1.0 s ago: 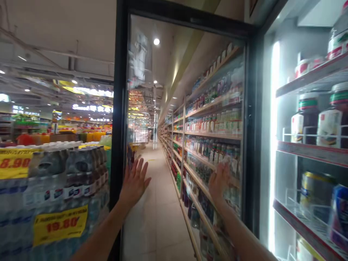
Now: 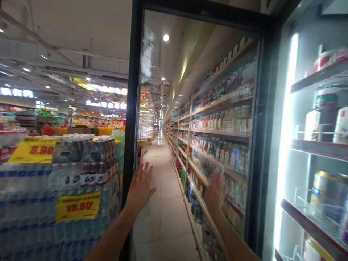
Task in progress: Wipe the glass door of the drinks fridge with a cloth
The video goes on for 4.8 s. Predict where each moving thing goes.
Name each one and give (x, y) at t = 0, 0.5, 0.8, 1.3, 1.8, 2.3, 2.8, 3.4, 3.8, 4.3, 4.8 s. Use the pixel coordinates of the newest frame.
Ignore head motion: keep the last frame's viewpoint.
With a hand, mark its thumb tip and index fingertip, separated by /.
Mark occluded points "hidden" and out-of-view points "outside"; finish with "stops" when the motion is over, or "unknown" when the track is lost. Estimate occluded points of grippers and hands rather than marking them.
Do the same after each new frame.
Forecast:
small white cloth: (219, 172) (241, 172) (207, 158) (163, 176) (156, 162) (167, 135) (185, 128) (194, 141) (209, 142) (205, 148) (200, 145)
left hand: (153, 184)/(152, 167) (151, 186)/(151, 171) (151, 187)/(150, 171) (141, 179)/(149, 167) (134, 166)/(144, 156) (137, 155)/(144, 144) (153, 147)/(152, 135) (158, 149)/(152, 135) (160, 149)/(151, 134) (160, 149)/(151, 134) (163, 150)/(155, 136)
right hand: (209, 186)/(212, 173) (231, 178)/(236, 168) (208, 175)/(204, 164) (169, 188)/(159, 180) (162, 178)/(154, 171) (170, 154)/(164, 145) (184, 146)/(180, 135) (197, 157)/(192, 146) (208, 156)/(206, 145) (209, 164)/(203, 154) (204, 161)/(199, 151)

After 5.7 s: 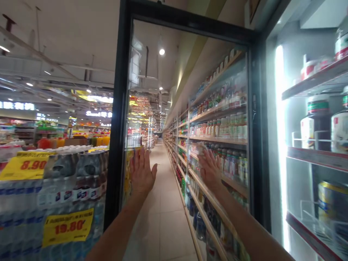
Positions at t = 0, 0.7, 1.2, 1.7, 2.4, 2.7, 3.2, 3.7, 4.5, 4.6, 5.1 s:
small white cloth: (202, 149) (213, 146) (180, 151) (185, 147) (219, 140) (199, 146) (199, 142) (178, 146) (172, 146) (139, 135) (164, 140)
left hand: (154, 164)/(147, 150) (155, 163)/(147, 150) (155, 164)/(148, 151) (154, 164)/(148, 151) (154, 164)/(147, 151) (154, 164)/(147, 151) (154, 164)/(147, 151) (188, 163)/(188, 150) (170, 159)/(173, 148) (150, 149)/(144, 135) (167, 159)/(168, 145)
right hand: (204, 166)/(198, 156) (204, 161)/(207, 149) (184, 169)/(178, 157) (185, 163)/(181, 152) (208, 155)/(211, 143) (198, 161)/(196, 149) (193, 162)/(194, 148) (196, 162)/(199, 148) (195, 160)/(197, 147) stops

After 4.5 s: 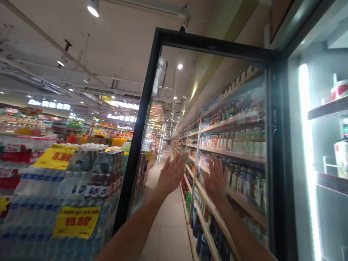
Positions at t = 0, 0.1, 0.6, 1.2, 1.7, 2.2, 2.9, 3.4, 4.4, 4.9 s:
small white cloth: (184, 156) (156, 141) (178, 149) (192, 157) (192, 137) (177, 124) (194, 145) (163, 140) (170, 165) (201, 190)
left hand: (182, 169)/(186, 157) (164, 156)/(160, 142) (179, 168)/(181, 154) (187, 170)/(194, 159) (193, 151)/(196, 138) (182, 138)/(184, 128) (191, 156)/(198, 147) (169, 156)/(171, 144) (168, 183)/(175, 173) (188, 192)/(200, 189)
right hand: (207, 172)/(210, 160) (206, 173)/(210, 160) (207, 172)/(210, 159) (206, 173)/(209, 159) (215, 165)/(220, 152) stops

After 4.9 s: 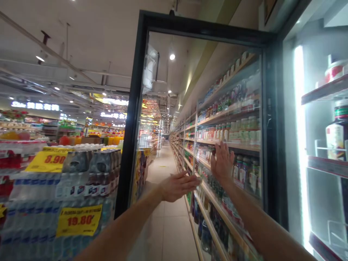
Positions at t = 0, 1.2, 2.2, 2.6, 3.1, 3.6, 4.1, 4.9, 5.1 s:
small white cloth: (197, 181) (176, 189) (186, 139) (192, 137) (192, 142) (180, 132) (162, 112) (169, 120) (196, 140)
left hand: (185, 184)/(196, 180) (164, 201)/(175, 194) (184, 158)/(191, 148) (190, 154)/(197, 144) (183, 151)/(192, 142) (174, 147)/(182, 137) (169, 127)/(170, 116) (180, 137)/(182, 126) (192, 155)/(199, 145)
right hand: (212, 156)/(215, 144) (213, 156)/(216, 143) (214, 156)/(216, 144) (214, 156)/(216, 144) (214, 156)/(216, 144) (214, 156)/(215, 145) (214, 156)/(216, 144) (213, 155)/(215, 143) (208, 149)/(210, 136)

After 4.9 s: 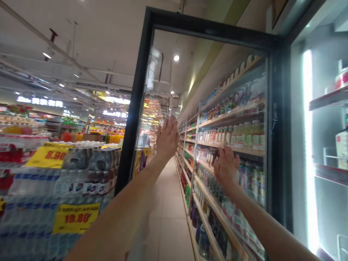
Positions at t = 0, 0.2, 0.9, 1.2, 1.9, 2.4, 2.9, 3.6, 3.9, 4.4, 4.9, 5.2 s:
small white cloth: (172, 120) (199, 142) (142, 162) (170, 171) (196, 170) (196, 149) (171, 113) (185, 117) (201, 135) (183, 120) (169, 108) (190, 124)
left hand: (183, 139)/(185, 127) (194, 157)/(201, 147) (152, 187)/(151, 174) (168, 189)/(175, 177) (185, 181)/(197, 174) (190, 164)/(198, 155) (180, 131)/(181, 119) (187, 133)/(190, 122) (194, 146)/(201, 138) (182, 135)/(186, 124) (181, 128)/(182, 115) (189, 139)/(191, 121)
right hand: (215, 158)/(218, 146) (211, 152)/(213, 139) (209, 150)/(212, 137) (211, 151)/(212, 138) (213, 151)/(212, 139) (214, 152)/(212, 140) (214, 152)/(216, 139) (214, 153)/(215, 139) (213, 153)/(214, 139) (213, 153)/(213, 139) (214, 153)/(214, 140) (199, 147)/(198, 133)

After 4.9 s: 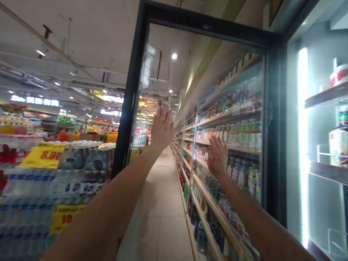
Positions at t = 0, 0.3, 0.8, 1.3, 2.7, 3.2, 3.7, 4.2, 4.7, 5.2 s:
small white cloth: (165, 107) (186, 122) (216, 125) (230, 124) (202, 146) (196, 155) (230, 164) (251, 176) (255, 190) (242, 197)
left hand: (178, 127)/(178, 113) (186, 138)/(187, 120) (174, 143)/(174, 128) (173, 151)/(172, 135) (173, 166)/(172, 151) (173, 165)/(172, 150) (172, 166)/(172, 151) (176, 181)/(177, 167) stops
right hand: (210, 152)/(211, 139) (195, 146)/(195, 132) (216, 136)/(214, 127) (224, 140)/(223, 130) (203, 164)/(202, 151) (200, 174)/(196, 162) (220, 182)/(221, 169) (235, 189)/(239, 176) (237, 201)/(242, 188) (230, 214)/(233, 200)

